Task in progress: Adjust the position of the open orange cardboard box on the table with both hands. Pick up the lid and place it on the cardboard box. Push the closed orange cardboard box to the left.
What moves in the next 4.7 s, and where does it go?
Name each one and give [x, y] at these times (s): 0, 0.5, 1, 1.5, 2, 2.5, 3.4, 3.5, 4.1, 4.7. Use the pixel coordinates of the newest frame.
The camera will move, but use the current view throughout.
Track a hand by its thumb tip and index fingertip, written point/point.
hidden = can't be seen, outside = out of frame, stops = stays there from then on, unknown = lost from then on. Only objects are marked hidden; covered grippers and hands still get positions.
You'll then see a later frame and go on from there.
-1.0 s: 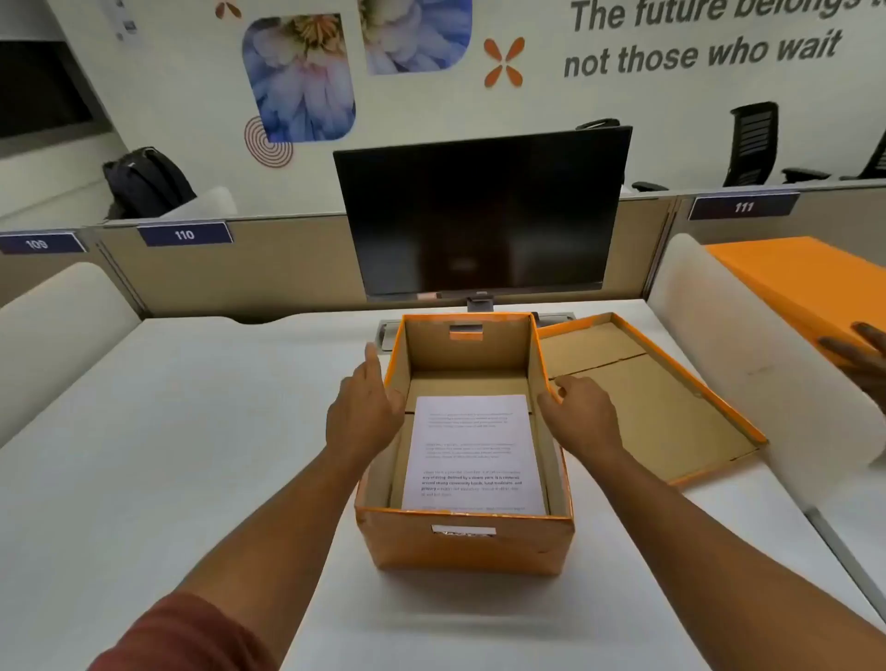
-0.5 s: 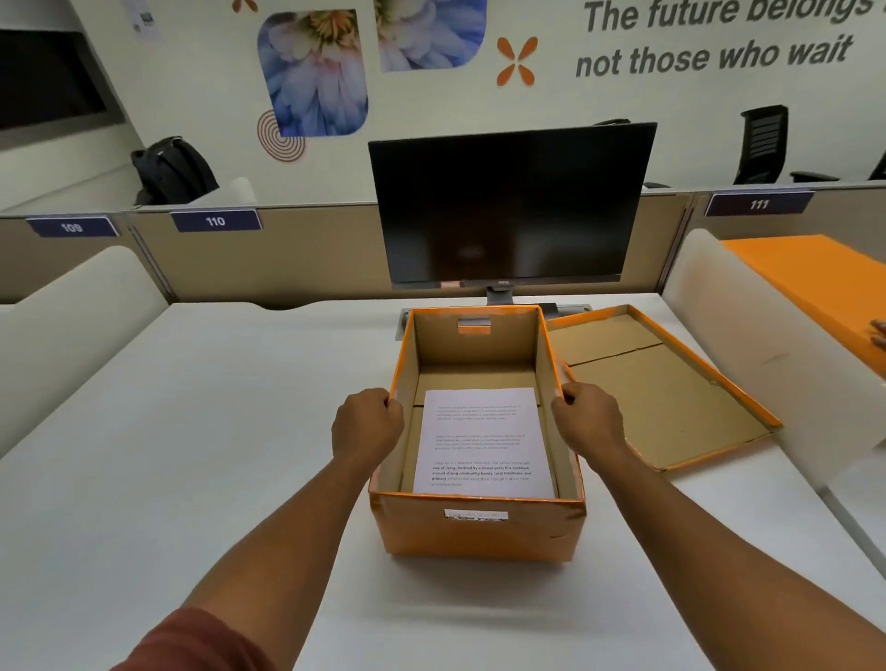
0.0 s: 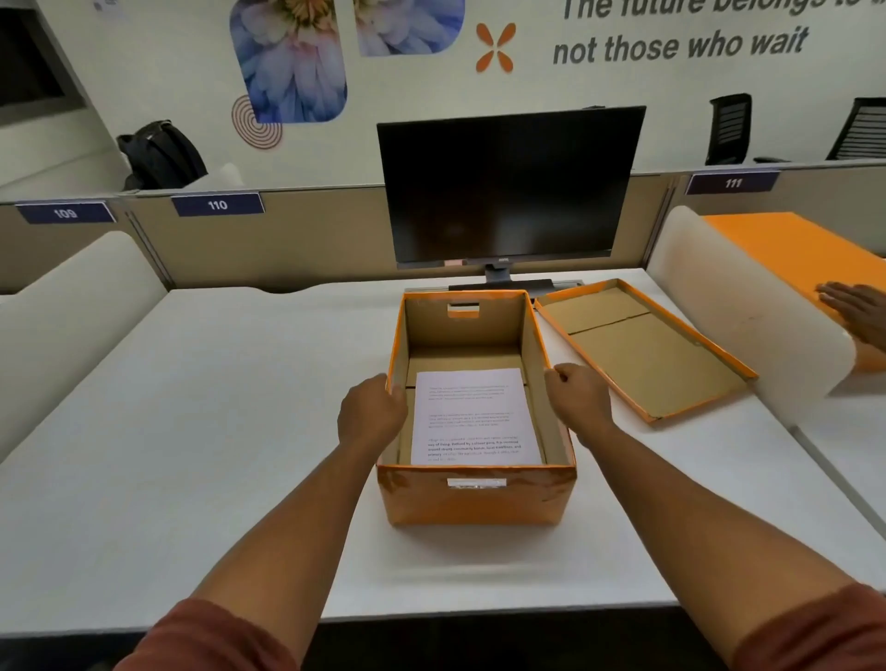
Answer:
orange cardboard box lid: [641, 347] [641, 347] [647, 340] [647, 340] [650, 288] [587, 185] [476, 340] [472, 343] [472, 371] [474, 373]
left hand: [396, 382]/[395, 399] [521, 347]/[520, 340] [613, 332]/[610, 333] [617, 334]/[614, 335] [594, 322]/[598, 326] [530, 315]/[542, 332] [377, 384]/[389, 400] [374, 381]/[386, 401] [380, 407]/[386, 421] [379, 372]/[381, 400]
right hand: [553, 374]/[558, 390] [623, 387]/[622, 377] [642, 399]/[643, 390] [656, 404]/[647, 407] [685, 315]/[689, 313] [702, 236]/[695, 226] [593, 413]/[574, 410] [586, 414]/[567, 416] [581, 446]/[571, 425] [565, 365]/[555, 366]

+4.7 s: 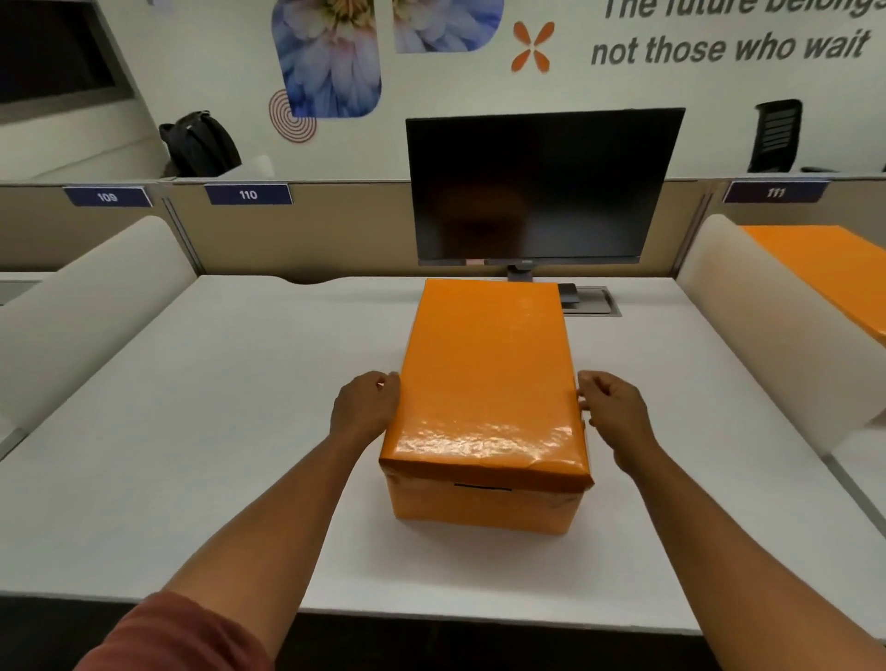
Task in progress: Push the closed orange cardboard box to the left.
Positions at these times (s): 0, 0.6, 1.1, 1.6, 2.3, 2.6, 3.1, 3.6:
orange cardboard box: [485, 495] [490, 496] [491, 499] [484, 488] [306, 435] [208, 419] [121, 390] [94, 393]
orange cardboard box lid: [489, 376] [489, 388] [488, 389] [478, 377] [319, 336] [241, 323] [162, 309] [138, 315]
left hand: [392, 369]/[392, 397] [416, 327]/[419, 348] [418, 325]/[417, 342] [418, 356]/[415, 388] [246, 324]/[257, 335] [170, 310]/[184, 326] [90, 300]/[97, 313] [80, 307]/[77, 310]
right hand: [583, 375]/[573, 376] [558, 334]/[559, 347] [557, 333]/[561, 343] [543, 358]/[539, 373] [380, 318]/[385, 325] [299, 310]/[305, 317] [207, 294]/[222, 300] [183, 306]/[202, 310]

